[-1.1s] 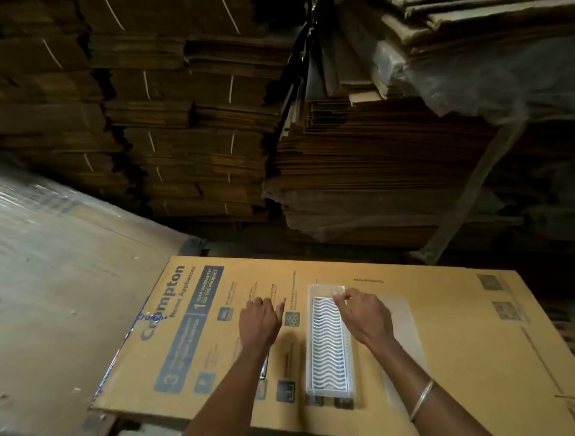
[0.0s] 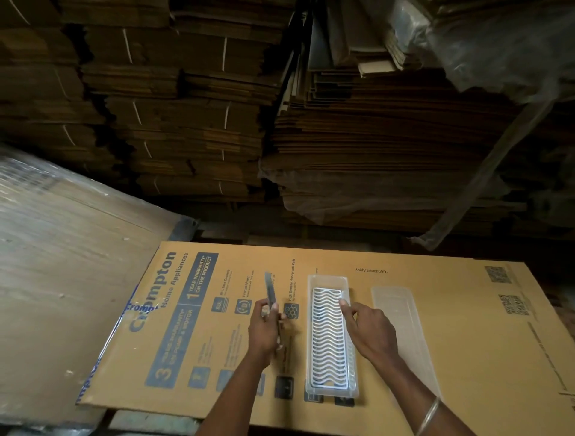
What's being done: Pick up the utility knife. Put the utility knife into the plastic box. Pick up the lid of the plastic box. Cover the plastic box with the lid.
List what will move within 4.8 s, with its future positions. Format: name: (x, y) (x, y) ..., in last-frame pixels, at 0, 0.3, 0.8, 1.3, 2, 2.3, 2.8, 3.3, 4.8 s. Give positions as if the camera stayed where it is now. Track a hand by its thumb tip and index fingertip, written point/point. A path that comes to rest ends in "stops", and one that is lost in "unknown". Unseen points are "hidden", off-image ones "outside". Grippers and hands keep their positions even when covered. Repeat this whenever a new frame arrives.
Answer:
silver and black utility knife: (273, 308) (288, 294) (298, 303) (329, 332) (330, 337) (330, 339) stops
translucent plastic lid: (406, 340) (406, 340) (406, 340) (406, 340) (401, 341) (403, 342) (385, 331) (331, 331) (332, 336)
left hand: (276, 305)/(276, 305) (290, 291)/(294, 287) (304, 313)/(310, 294) (326, 323)/(327, 330) (323, 327)/(327, 320) (330, 342)/(325, 319) (315, 319)/(302, 305) (308, 359)/(307, 323) (313, 383)/(315, 305)
right hand: (343, 301)/(348, 317) (345, 295)/(348, 309) (346, 293)/(347, 307) (372, 306)/(370, 327) (387, 351)/(414, 335) (380, 359)/(414, 335) (361, 344)/(393, 317) (304, 346)/(337, 312) (344, 336)/(345, 281)

